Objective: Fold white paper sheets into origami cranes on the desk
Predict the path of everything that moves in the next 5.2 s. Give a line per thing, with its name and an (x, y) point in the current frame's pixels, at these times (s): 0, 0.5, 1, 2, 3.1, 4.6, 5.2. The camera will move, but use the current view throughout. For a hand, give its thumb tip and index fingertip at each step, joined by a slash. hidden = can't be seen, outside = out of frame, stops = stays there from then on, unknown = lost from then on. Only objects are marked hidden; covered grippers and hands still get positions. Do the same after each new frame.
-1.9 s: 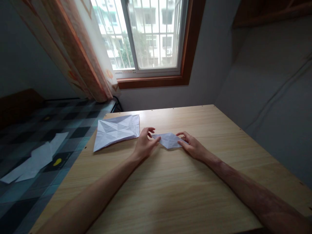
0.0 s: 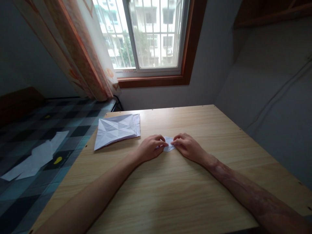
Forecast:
left hand: (164, 146)/(169, 147) (163, 146)/(167, 146) (166, 146)/(168, 145) (167, 148)/(167, 149) (167, 151)/(170, 147) (164, 143)/(166, 141) (165, 145)/(166, 141)
right hand: (175, 145)/(171, 145) (177, 152)/(170, 152) (177, 148)/(170, 144) (173, 147)/(172, 148) (172, 150)/(172, 147) (176, 141)/(174, 140) (175, 139)/(175, 141)

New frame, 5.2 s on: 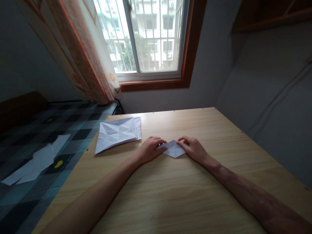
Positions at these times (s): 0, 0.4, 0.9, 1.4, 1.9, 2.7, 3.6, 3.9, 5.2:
left hand: (167, 148)/(167, 144) (166, 152)/(171, 152) (169, 154)/(169, 154) (168, 151)/(170, 151) (169, 154)/(173, 154) (169, 151)/(170, 149) (168, 155)/(173, 152) (168, 155)/(174, 153) (178, 167)/(174, 143)
right hand: (177, 142)/(177, 144) (178, 146)/(176, 149) (176, 154)/(176, 155) (177, 150)/(177, 151) (177, 149)/(175, 149) (182, 152)/(173, 149) (178, 148)/(173, 145) (177, 148)/(174, 148) (178, 150)/(171, 139)

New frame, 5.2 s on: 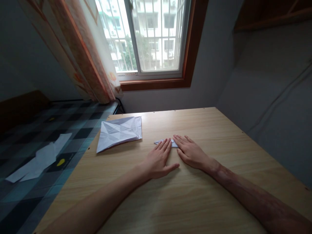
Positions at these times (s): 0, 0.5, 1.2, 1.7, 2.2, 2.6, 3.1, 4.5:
partly folded white origami paper: (172, 144) (170, 141) (170, 141) (169, 141) (166, 141) (165, 141) (165, 141) (167, 143)
left hand: (179, 166)/(174, 142) (177, 161)/(172, 140) (171, 164)/(164, 140) (165, 162)/(158, 140) (163, 155)/(159, 143) (158, 143)/(157, 143) (160, 143)/(161, 141) (162, 147)/(162, 147)
right hand: (178, 149)/(172, 138) (169, 150)/(169, 136) (172, 149)/(174, 134) (175, 146)/(175, 134) (175, 144)/(167, 139) (174, 144)/(168, 143) (173, 144)/(169, 144) (174, 143)/(171, 144)

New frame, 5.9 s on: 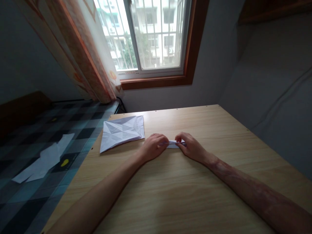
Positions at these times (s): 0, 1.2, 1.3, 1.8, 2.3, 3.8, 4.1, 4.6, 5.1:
left hand: (167, 144)/(168, 145) (172, 141)/(171, 140) (171, 140)/(171, 141) (173, 141)/(172, 141) (173, 141)/(168, 137) (172, 140)/(172, 140) (175, 144)/(173, 137) (173, 142)/(172, 138) (172, 139)/(168, 140)
right hand: (178, 143)/(175, 143) (173, 142)/(174, 140) (173, 143)/(173, 142) (172, 143)/(172, 142) (173, 142)/(176, 139) (177, 142)/(174, 144) (175, 141)/(173, 135) (173, 142)/(171, 138) (172, 143)/(173, 143)

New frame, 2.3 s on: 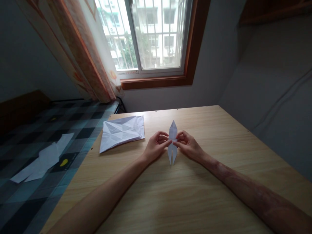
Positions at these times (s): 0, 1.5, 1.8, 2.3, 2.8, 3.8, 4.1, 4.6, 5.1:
left hand: (173, 142)/(169, 138) (173, 141)/(173, 140) (175, 145)/(174, 138) (173, 142)/(173, 139) (172, 140)/(168, 140) (173, 140)/(172, 145) stops
right hand: (173, 143)/(176, 140) (177, 142)/(174, 144) (175, 142)/(173, 136) (174, 142)/(171, 139) (173, 143)/(173, 143) (175, 144)/(174, 136) (174, 143)/(175, 138) (174, 144)/(175, 146) (174, 144)/(174, 146)

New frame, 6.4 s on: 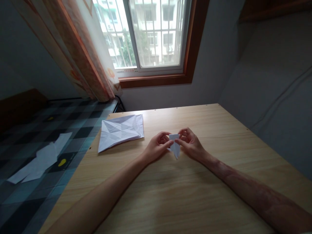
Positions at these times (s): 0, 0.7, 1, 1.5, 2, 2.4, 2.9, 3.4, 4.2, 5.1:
partly folded white origami paper: (175, 144) (177, 140) (176, 140) (175, 138) (174, 139) (172, 140) (171, 141) (172, 137) (172, 142) (173, 140)
left hand: (174, 142)/(171, 136) (177, 146)/(175, 148) (176, 146)/(174, 147) (172, 140)/(169, 140) (174, 142)/(170, 139) (172, 140)/(168, 137) (168, 135)/(168, 137) (172, 140)/(172, 141) (172, 139)/(173, 144) (175, 146)/(173, 144)
right hand: (175, 140)/(179, 135) (179, 135)/(181, 131) (177, 137)/(181, 132) (176, 139)/(179, 130) (175, 139)/(178, 139) (175, 140)/(176, 138) (173, 140)/(177, 146) (173, 140)/(172, 141) (174, 142)/(174, 143) (172, 147)/(175, 145)

